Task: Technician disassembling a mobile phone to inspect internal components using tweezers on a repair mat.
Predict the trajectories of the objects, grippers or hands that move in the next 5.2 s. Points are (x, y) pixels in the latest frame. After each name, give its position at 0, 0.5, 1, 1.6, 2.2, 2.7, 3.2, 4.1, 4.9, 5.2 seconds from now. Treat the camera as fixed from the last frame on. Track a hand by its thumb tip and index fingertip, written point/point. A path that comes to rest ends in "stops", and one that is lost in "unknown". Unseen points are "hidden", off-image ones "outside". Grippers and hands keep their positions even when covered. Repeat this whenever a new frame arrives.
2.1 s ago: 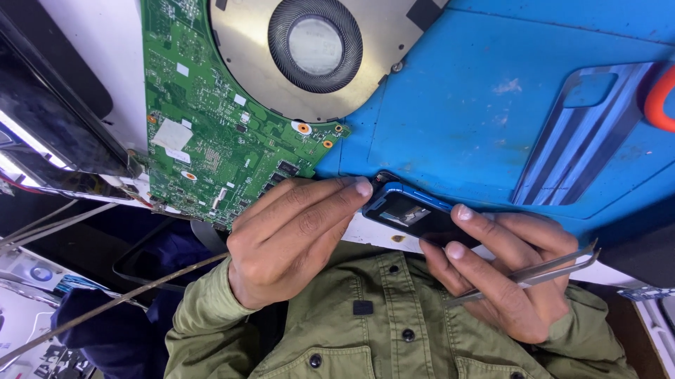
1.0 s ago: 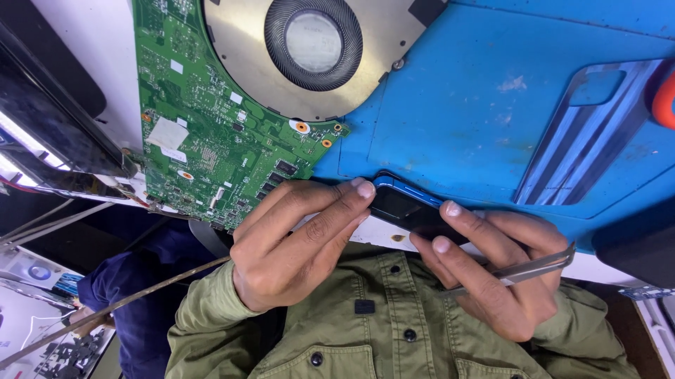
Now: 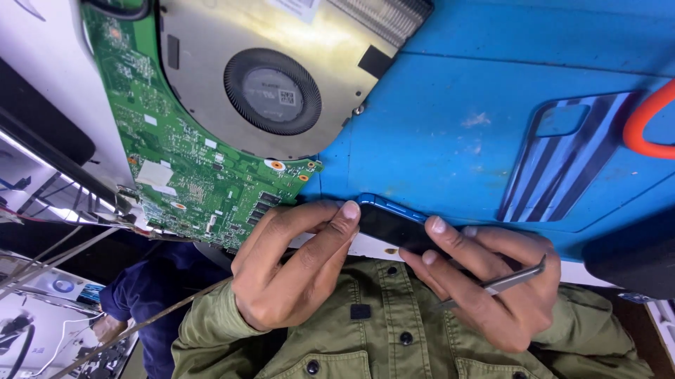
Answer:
small blue phone: (399, 226) (398, 225) (406, 239) (417, 304) (389, 311) (372, 315) (380, 339) (387, 330) (379, 322) (377, 328)
curved metal tweezers: (498, 285) (498, 285) (490, 290) (536, 332) (492, 324) (457, 330) (457, 337) (464, 332) (452, 320) (444, 331)
left hand: (350, 233)/(355, 217) (377, 235)/(371, 215) (381, 248)/(374, 229) (368, 343)/(376, 292) (345, 353)/(365, 298) (345, 340)/(364, 313) (387, 346)/(381, 328) (363, 323)/(380, 309) (355, 312)/(373, 301) (378, 349)/(375, 313)
right hand: (405, 258)/(430, 253) (411, 265)/(427, 253) (433, 261)/(439, 254) (470, 318)/(484, 279) (441, 318)/(446, 289) (402, 335)/(423, 309) (398, 330)/(413, 302) (407, 336)/(425, 300) (401, 323)/(414, 293) (393, 343)/(406, 308)

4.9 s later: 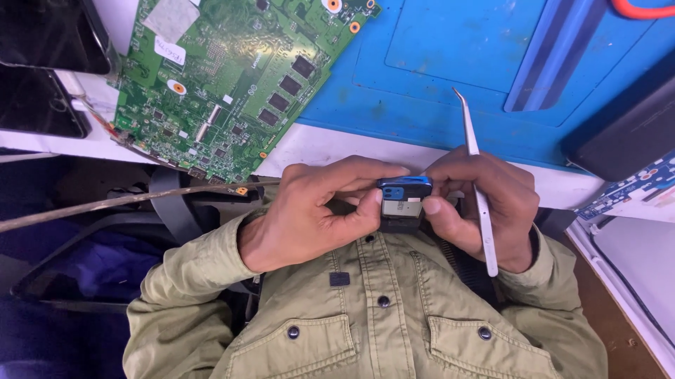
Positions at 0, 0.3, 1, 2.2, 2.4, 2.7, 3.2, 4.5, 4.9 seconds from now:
small blue phone: (404, 203) (406, 203) (389, 204) (393, 206) (397, 206) (394, 202) (420, 202) (412, 165) (408, 163)
curved metal tweezers: (478, 184) (476, 187) (464, 194) (464, 190) (468, 194) (463, 188) (497, 177) (478, 194) (472, 191)
left hand: (380, 194)/(402, 173) (409, 221)/(405, 186) (406, 202)/(402, 189) (412, 207)/(408, 195) (405, 210)/(410, 192) (401, 206)/(403, 188) (394, 208)/(406, 173) (397, 221)/(395, 184) (396, 218)/(394, 185)
right hand: (428, 197)/(433, 178) (429, 205)/(428, 190) (417, 213)/(415, 194) (413, 216)/(419, 201) (418, 215)/(422, 202) (410, 210)/(416, 199) (445, 196)/(455, 184) (426, 211)/(436, 186) (416, 217)/(429, 180)

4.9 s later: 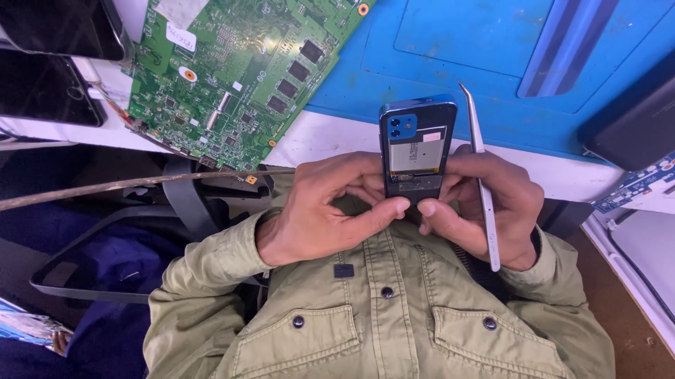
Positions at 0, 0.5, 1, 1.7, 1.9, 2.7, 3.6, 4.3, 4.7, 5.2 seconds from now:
small blue phone: (417, 151) (420, 156) (422, 167) (413, 176) (413, 175) (412, 171) (407, 170) (408, 164) (407, 163) (397, 143)
curved metal tweezers: (482, 179) (487, 182) (480, 181) (475, 181) (475, 182) (480, 180) (481, 174) (474, 167) (475, 163) (482, 158)
left hand: (403, 205)/(402, 172) (396, 202)/(397, 177) (385, 191)/(386, 190) (385, 186)/(388, 183) (386, 189)/(383, 183) (403, 193)/(393, 177) (408, 191)/(393, 172) (412, 181)/(408, 149) (413, 184)/(408, 147) (408, 182)/(405, 128)
right hand: (424, 206)/(438, 168) (433, 215)/(442, 174) (433, 197)/(441, 187) (433, 199)/(434, 195) (434, 203)/(434, 197) (439, 197)/(429, 186) (435, 191)/(434, 174) (426, 174)/(436, 174) (429, 175)/(435, 171) (428, 175)/(435, 153)

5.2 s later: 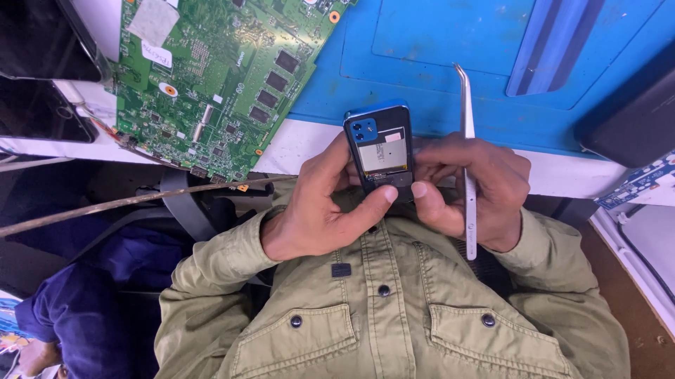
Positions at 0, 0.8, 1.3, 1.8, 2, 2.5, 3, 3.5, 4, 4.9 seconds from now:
small blue phone: (381, 151) (376, 139) (369, 143) (376, 151) (378, 152) (375, 144) (375, 152) (372, 157) (363, 168) (323, 197)
curved metal tweezers: (468, 163) (474, 163) (470, 159) (474, 157) (479, 155) (471, 158) (473, 159) (471, 163) (471, 177) (462, 182)
left hand: (394, 190)/(389, 134) (385, 190)/(385, 138) (387, 193)/(373, 141) (393, 190)/(379, 146) (396, 193)/(384, 143) (391, 193)/(379, 150) (351, 183)/(361, 176) (346, 175)/(344, 185) (334, 178)/(351, 121) (245, 156)/(386, 131)
right hand: (413, 182)/(421, 158) (427, 183)/(421, 142) (413, 188)/(417, 143) (415, 181)/(424, 151) (420, 184)/(429, 151) (414, 178)/(421, 148) (424, 176)/(425, 148) (416, 184)/(421, 154) (411, 198)/(416, 171) (453, 187)/(476, 168)

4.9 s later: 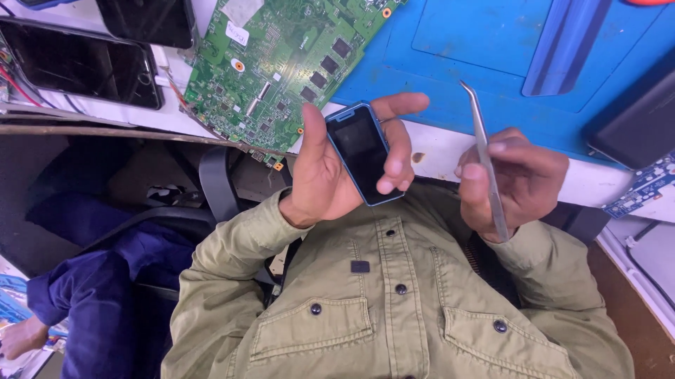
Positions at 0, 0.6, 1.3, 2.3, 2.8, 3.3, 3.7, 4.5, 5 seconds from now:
small blue phone: (365, 154) (367, 173) (377, 145) (402, 94) (402, 98) (401, 102) (401, 107) (380, 137) (326, 215)
curved metal tweezers: (485, 160) (590, 109) (674, 120) (572, 112) (566, 112) (568, 112) (568, 112) (597, 93) (652, 199)
phone back cover: (564, 46) (564, 46) (529, 73) (452, 115) (445, 120) (452, 114) (453, 119) (543, 29) (544, 30)
left hand: (308, 106)/(424, 102) (350, 162)/(393, 136) (368, 153)/(372, 88) (409, 113)/(421, 87) (403, 116)/(418, 97) (405, 119)/(417, 98) (408, 124)/(414, 97) (396, 157)/(398, 120) (328, 239)/(334, 199)
right hand: (477, 163)/(498, 148) (547, 153)/(534, 97) (588, 102)/(627, 75) (497, 131)/(509, 130) (490, 137)/(501, 138) (499, 133)/(508, 130) (491, 130)/(508, 129) (514, 125)/(516, 103) outside/(639, 176)

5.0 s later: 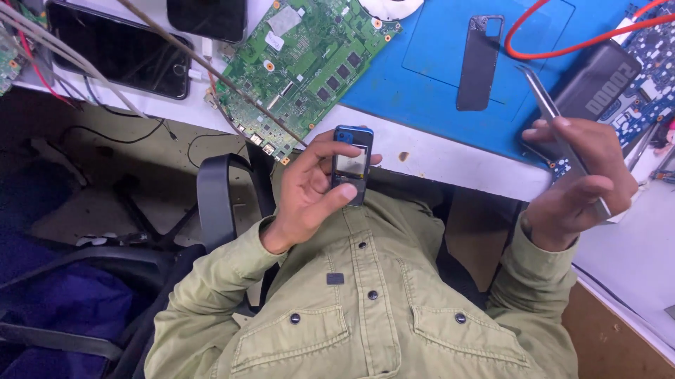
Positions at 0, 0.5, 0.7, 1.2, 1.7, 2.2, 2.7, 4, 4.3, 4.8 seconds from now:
small blue phone: (350, 165) (334, 180) (339, 180) (343, 181) (360, 178) (366, 185) (370, 180) (373, 169) (375, 171) (393, 136)
curved metal tweezers: (564, 139) (553, 116) (540, 123) (449, 142) (393, 107) stops
black power bank with orange cable: (587, 97) (587, 97) (587, 97) (587, 97) (587, 97) (588, 102) (661, 134) (567, 140) (564, 140) (636, 135)
left hand: (352, 185)/(356, 154) (329, 203)/(333, 161) (335, 203)/(337, 161) (343, 201)/(343, 161) (352, 196)/(355, 162) (355, 202)/(359, 167) (359, 198)/(361, 164) (364, 186)/(366, 158) (365, 187)/(367, 160) (417, 170)/(411, 118)
right hand: (597, 184)/(555, 124) (572, 195)/(535, 122) (547, 201)/(515, 125) (411, 181)/(424, 147) (456, 136)/(474, 96) (543, 89)/(670, 71) outside (604, 124)/(595, 106) (605, 132)/(586, 102) outside

